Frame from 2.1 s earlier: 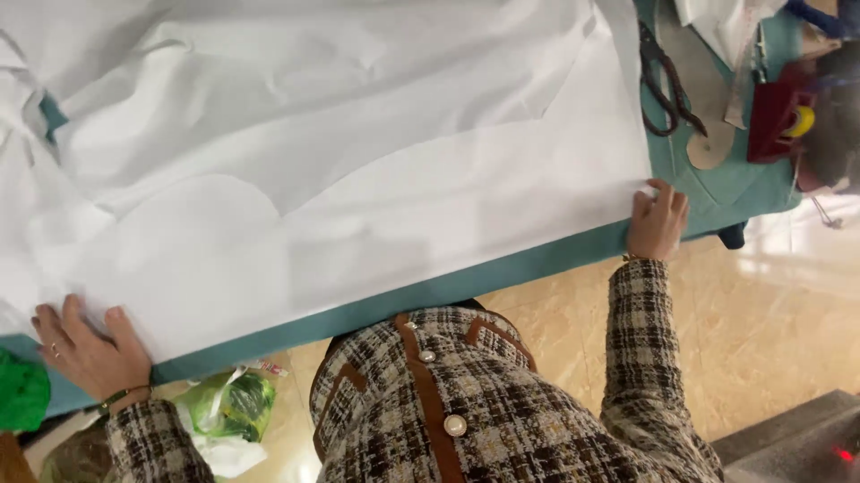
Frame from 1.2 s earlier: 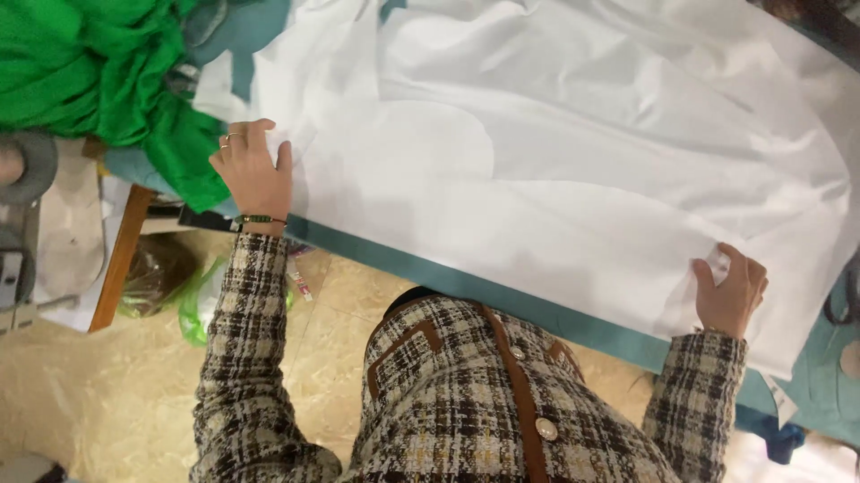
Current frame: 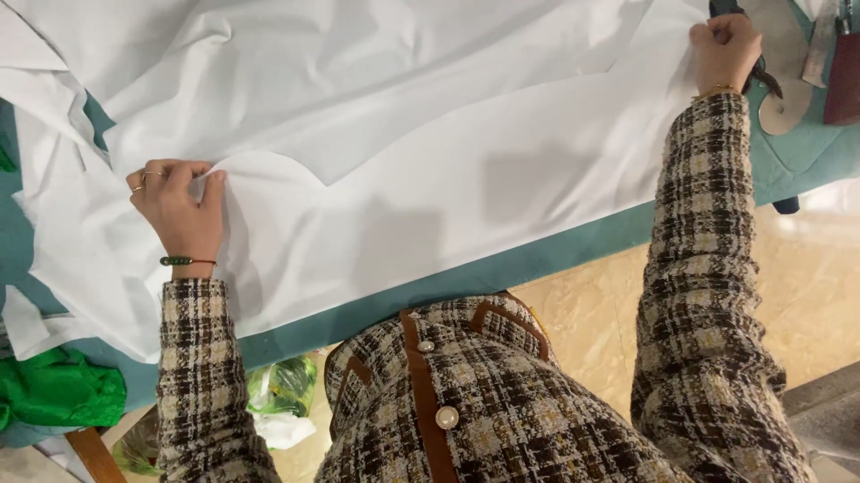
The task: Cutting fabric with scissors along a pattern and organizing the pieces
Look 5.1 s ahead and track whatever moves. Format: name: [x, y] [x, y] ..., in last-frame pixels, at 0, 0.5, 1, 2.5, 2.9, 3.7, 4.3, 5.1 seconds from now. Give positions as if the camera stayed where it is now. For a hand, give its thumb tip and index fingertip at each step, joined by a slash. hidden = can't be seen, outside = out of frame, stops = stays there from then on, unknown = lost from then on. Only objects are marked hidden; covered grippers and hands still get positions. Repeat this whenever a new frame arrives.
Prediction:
large white fabric: [370, 148] [367, 127] [324, 117] [245, 104] [202, 95] [250, 128] [194, 131] [275, 143]
left hand: [219, 172]/[211, 174] [341, 243]/[321, 220] [229, 275]/[183, 277] [125, 332]/[95, 339] outside outside outside [43, 124]/[69, 135]
right hand: [699, 25]/[707, 34] [574, 140]/[603, 108] [682, 122]/[705, 108] [81, 158]/[68, 140] outside [154, 84]/[140, 52] outside [116, 97]/[84, 82]

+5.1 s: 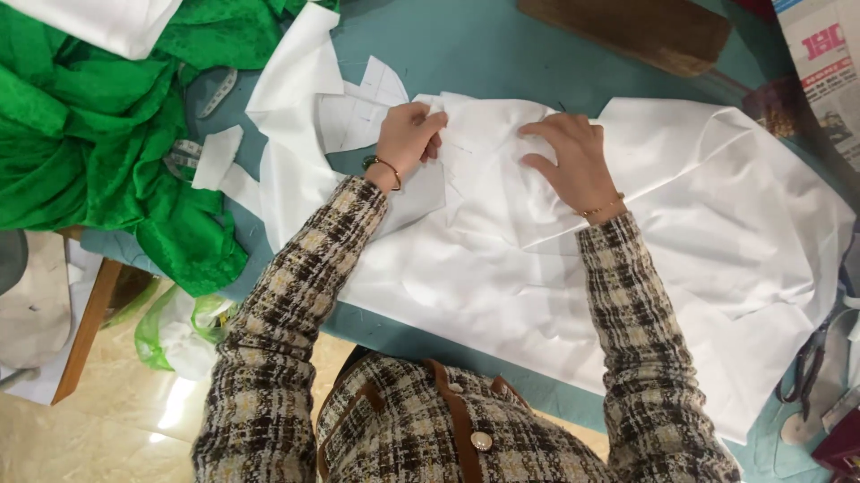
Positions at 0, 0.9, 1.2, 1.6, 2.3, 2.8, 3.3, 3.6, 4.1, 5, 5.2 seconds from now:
large white fabric: [551, 241] [559, 245] [546, 252] [565, 260] [618, 238] [587, 229] [574, 228] [573, 224] [595, 220] [595, 228] [597, 230]
left hand: [448, 115]/[442, 126] [344, 224]/[341, 222] [340, 217]/[335, 204] [349, 79]/[337, 70] outside [387, 126]/[385, 116] [387, 136]/[386, 126] [385, 135]/[385, 126] outside [461, 154]/[457, 121] [445, 214]/[450, 177]
right hand: [527, 156]/[521, 132] [512, 180]/[521, 146] [535, 155]/[540, 155] [626, 95]/[637, 95] [734, 3]/[751, 25] [585, 143]/[575, 142] [576, 146]/[573, 145] [576, 147]/[573, 143] [619, 63]/[618, 70] [623, 150]/[629, 129] [618, 219]/[628, 198]

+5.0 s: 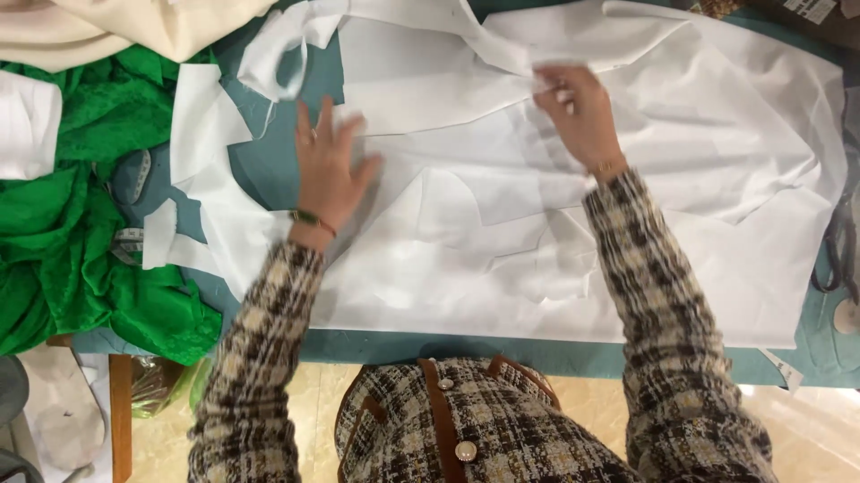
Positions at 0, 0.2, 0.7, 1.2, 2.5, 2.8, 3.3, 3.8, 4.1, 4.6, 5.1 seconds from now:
large white fabric: [537, 181] [543, 182] [542, 201] [532, 205] [505, 235] [509, 236] [510, 228] [502, 247] [512, 260] [506, 248] [494, 264]
left hand: [379, 153]/[364, 124] [390, 215]/[379, 179] [387, 247]/[371, 219] [398, 311]/[388, 309] [355, 312]/[351, 302] [350, 311]/[349, 303] [344, 316]/[340, 309] [309, 382]/[309, 378] [313, 425]/[320, 429] [335, 419]/[337, 425] [338, 428]/[343, 418]
right hand: [537, 93]/[535, 70] [560, 164]/[562, 139] [599, 254]/[612, 228] [604, 263]/[615, 238] [745, 247]/[753, 250] [759, 261]/[765, 266] [765, 266]/[771, 256] [850, 333]/[835, 332] [835, 381]/[824, 379] [797, 383]/[798, 386] [833, 404]/[801, 372]

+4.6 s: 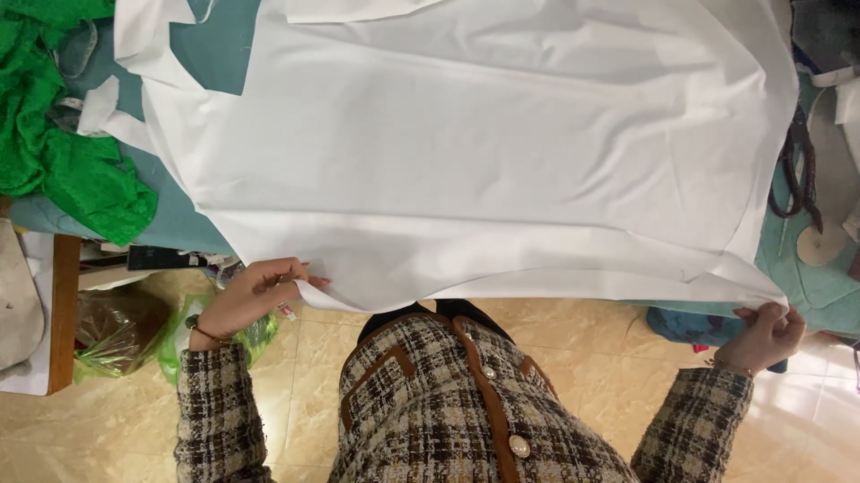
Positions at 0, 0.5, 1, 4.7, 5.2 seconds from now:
large white fabric: [484, 148] [472, 161] [459, 158] [502, 59] [475, 71]
left hand: [303, 288]/[305, 295] [306, 296]/[312, 291] [256, 218]/[257, 216] unknown
right hand: [782, 301]/[783, 305] [817, 309]/[786, 288] [748, 267]/[746, 267] [857, 163]/[849, 176] unknown

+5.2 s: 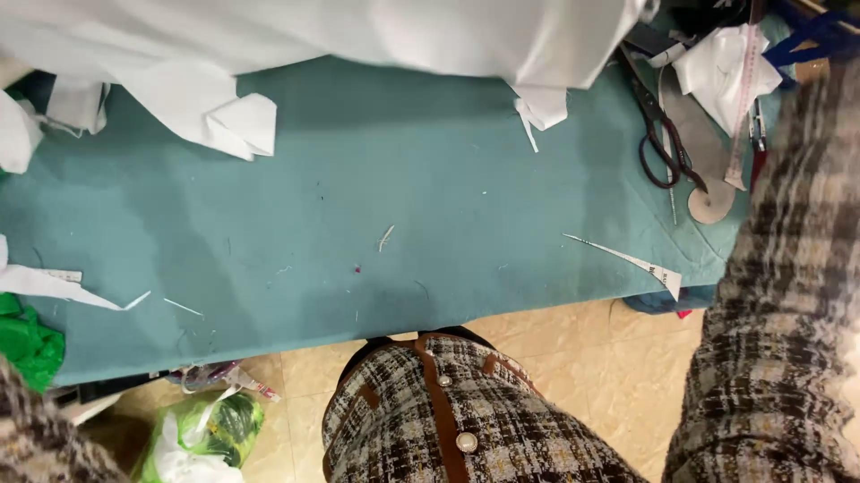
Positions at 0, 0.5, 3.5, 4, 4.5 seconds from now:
large white fabric: [347, 128] [323, 145] hidden hidden [372, 129]

